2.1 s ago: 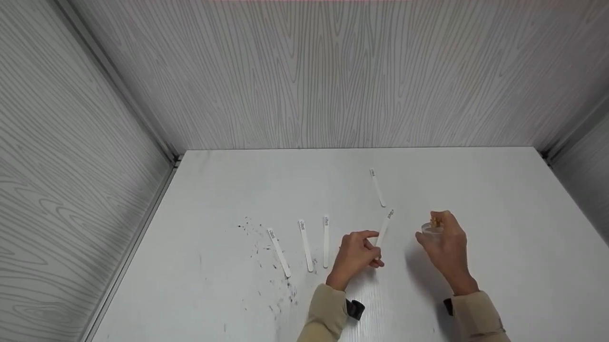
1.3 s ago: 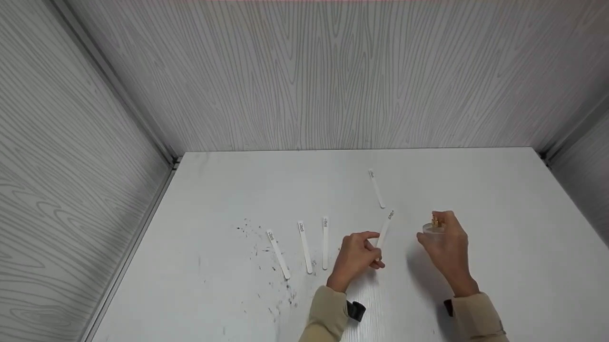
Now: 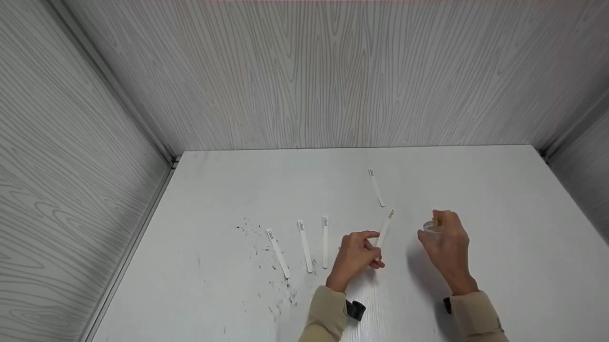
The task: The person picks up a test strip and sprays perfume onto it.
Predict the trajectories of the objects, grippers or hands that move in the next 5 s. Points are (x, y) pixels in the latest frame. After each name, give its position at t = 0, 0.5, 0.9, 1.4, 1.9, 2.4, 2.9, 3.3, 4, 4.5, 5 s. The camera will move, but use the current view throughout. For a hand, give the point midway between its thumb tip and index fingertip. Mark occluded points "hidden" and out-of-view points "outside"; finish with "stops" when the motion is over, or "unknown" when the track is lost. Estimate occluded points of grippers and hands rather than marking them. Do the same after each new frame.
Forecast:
small glass perfume bottle: (432, 228) (433, 229) (435, 228) (440, 227) (442, 227) (445, 227) (449, 227) (450, 227) stops
white paper test strip: (384, 229) (386, 227) (386, 228) (384, 225) (389, 214) (392, 210) (395, 205) (400, 204) stops
left hand: (376, 237) (377, 235) (377, 237) (376, 234) (380, 228) (383, 224) (386, 221) (392, 219) (397, 213) stops
right hand: (424, 218) (424, 219) (428, 218) (430, 215) (431, 214) (435, 216) (439, 215) (440, 215) stops

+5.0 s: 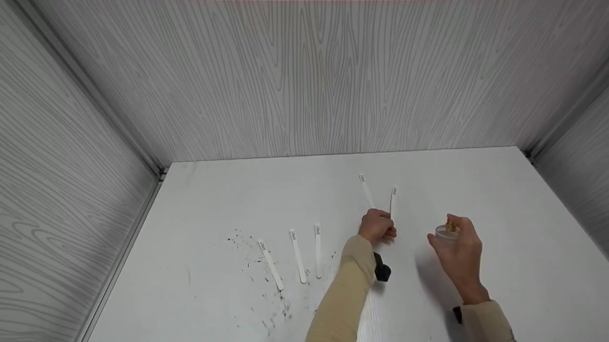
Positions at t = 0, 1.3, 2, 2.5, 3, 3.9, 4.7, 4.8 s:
white paper test strip: (298, 256) (298, 256) (298, 256) (298, 256) (298, 256) (298, 256) (298, 256) (293, 232)
left hand: (387, 215) (390, 210) (386, 216) (371, 216) (354, 223) (330, 233) (312, 239) (311, 240)

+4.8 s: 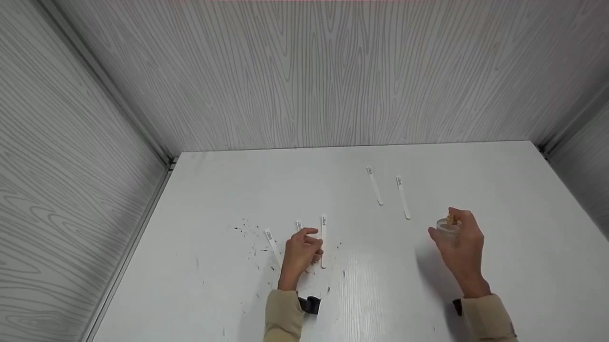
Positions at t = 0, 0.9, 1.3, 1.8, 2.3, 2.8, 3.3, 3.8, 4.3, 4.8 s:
white paper test strip: (324, 240) (325, 242) (320, 241) (320, 240) (324, 238) (331, 242) (329, 241) (330, 239) (337, 236) (335, 234)
white paper test strip: (298, 225) (296, 230) (293, 228) (285, 235) (285, 243) (282, 240) (282, 240) (287, 241) (291, 248) (291, 248)
left hand: (316, 231) (317, 235) (318, 233) (323, 234) (321, 235) (320, 238) (320, 240) (322, 242) (330, 237) (337, 235)

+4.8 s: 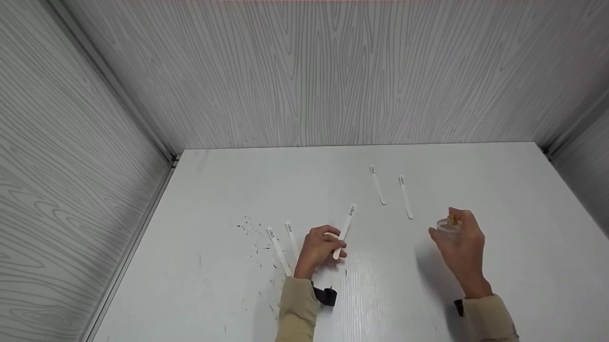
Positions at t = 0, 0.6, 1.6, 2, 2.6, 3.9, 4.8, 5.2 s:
white paper test strip: (344, 232) (351, 227) (369, 226) (371, 225) (379, 227) (389, 228) stops
left hand: (340, 234) (346, 232) (361, 232) (363, 232) (370, 234) (378, 236) stops

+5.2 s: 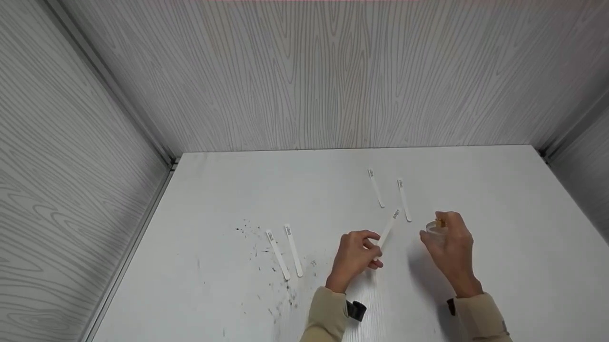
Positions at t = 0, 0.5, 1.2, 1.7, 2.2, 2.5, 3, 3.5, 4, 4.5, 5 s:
small glass perfume bottle: (436, 229) (439, 228) (437, 227) (438, 229) (438, 229) (438, 228) (438, 229) (439, 228) (442, 228) (443, 229) (450, 231)
white paper test strip: (386, 232) (385, 231) (387, 232) (388, 231) (387, 231) (388, 232) (388, 231) (387, 231) (385, 226) (377, 219) (368, 210)
left hand: (376, 240) (376, 239) (377, 239) (377, 239) (377, 240) (378, 240) (377, 239) (377, 239) (375, 236) (368, 229) (362, 221)
right hand: (427, 219) (429, 217) (426, 217) (428, 218) (428, 219) (428, 219) (428, 219) (430, 219) (432, 218) (434, 219) (440, 220)

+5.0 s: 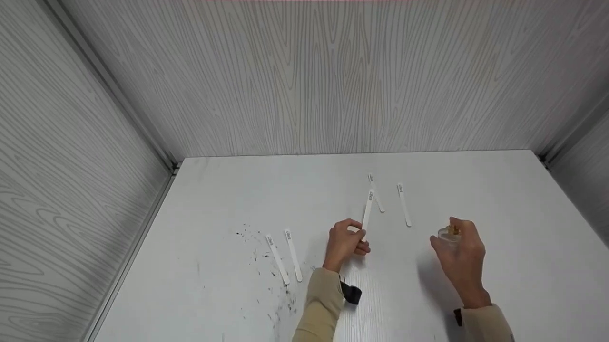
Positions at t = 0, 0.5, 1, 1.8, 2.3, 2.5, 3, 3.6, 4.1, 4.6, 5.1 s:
white paper test strip: (367, 215) (363, 207) (362, 201) (356, 195) stops
left hand: (362, 226) (358, 215) (357, 207) (352, 200) (347, 202) (347, 204) (342, 212) (334, 220) (328, 225) (316, 229) (302, 235)

